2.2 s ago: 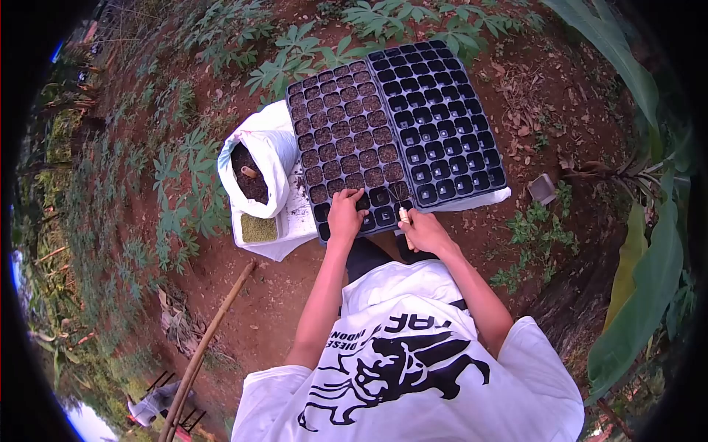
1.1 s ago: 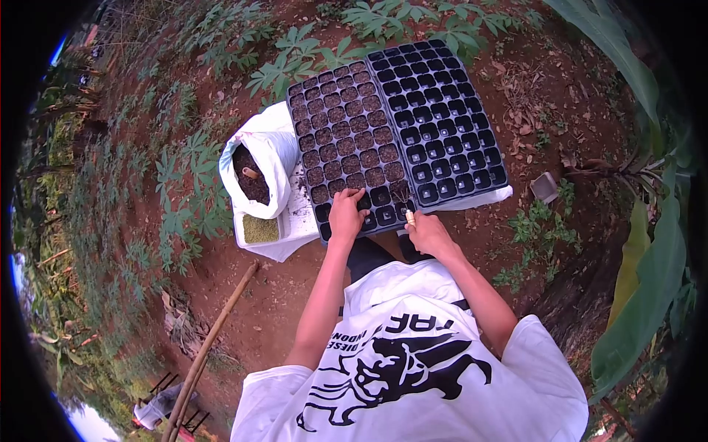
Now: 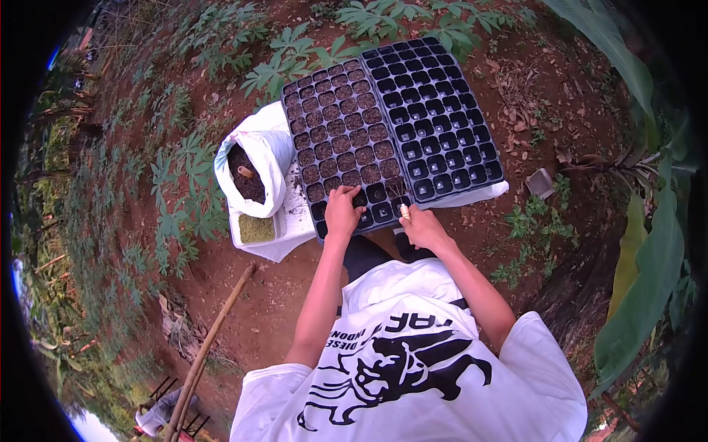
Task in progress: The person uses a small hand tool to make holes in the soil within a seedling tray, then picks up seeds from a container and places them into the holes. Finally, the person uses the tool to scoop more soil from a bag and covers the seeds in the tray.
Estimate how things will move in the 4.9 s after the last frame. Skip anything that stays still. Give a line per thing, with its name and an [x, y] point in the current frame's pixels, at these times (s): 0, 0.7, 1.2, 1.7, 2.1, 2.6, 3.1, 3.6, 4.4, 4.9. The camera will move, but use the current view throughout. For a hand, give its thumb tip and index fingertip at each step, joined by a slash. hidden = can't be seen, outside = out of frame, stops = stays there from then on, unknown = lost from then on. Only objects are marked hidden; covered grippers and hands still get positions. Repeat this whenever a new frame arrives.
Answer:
left hand: [365, 212]/[359, 187] [362, 211]/[358, 187] [362, 211]/[357, 187] [364, 212]/[358, 187] [363, 212]/[358, 188] [362, 212]/[358, 187] [361, 212]/[357, 188] [357, 210]/[358, 187] [350, 214]/[356, 187] [352, 219]/[354, 188]

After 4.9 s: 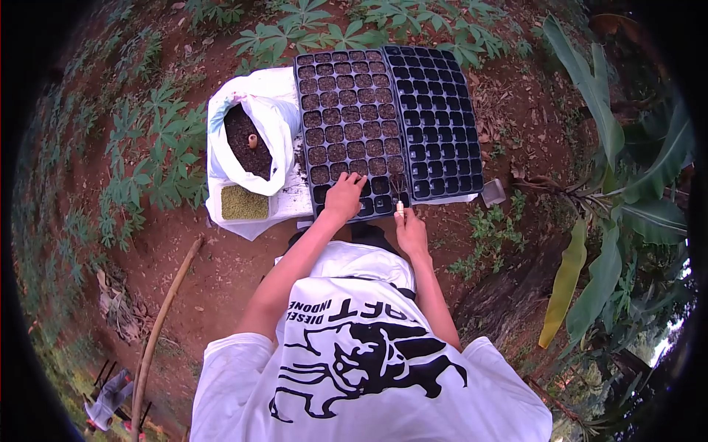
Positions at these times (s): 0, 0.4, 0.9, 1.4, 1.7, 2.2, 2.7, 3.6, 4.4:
small hand rake with wooden handle: [399, 204] [401, 203] [403, 203] [403, 204] [405, 202] [407, 205] [405, 206] [412, 207] [421, 201]
right hand: [398, 212]/[403, 211] [398, 211]/[403, 210] [401, 213]/[407, 213] [401, 213]/[406, 213] [402, 214]/[406, 214] [404, 215]/[408, 213] [405, 216]/[408, 213] [413, 218]/[415, 215] [427, 209]/[426, 204]

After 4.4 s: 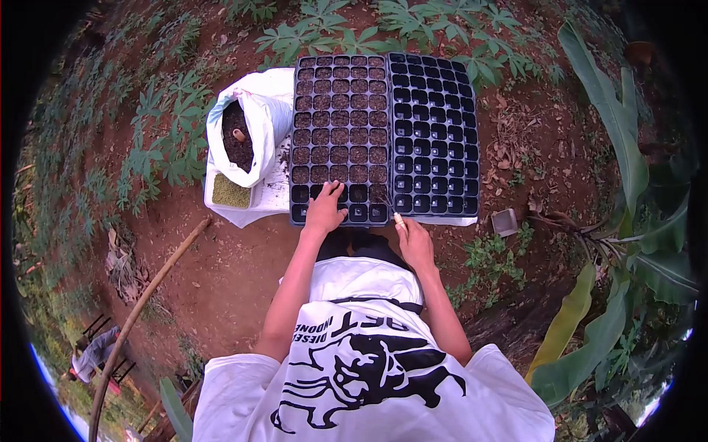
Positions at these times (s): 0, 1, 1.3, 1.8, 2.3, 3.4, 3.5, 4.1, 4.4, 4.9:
right hand: [400, 225]/[402, 220] [396, 219]/[399, 218] [393, 218]/[397, 217] [392, 218]/[396, 217] [392, 219]/[396, 215] [393, 216]/[397, 213] [392, 216]/[396, 213] [388, 219]/[393, 215] stops

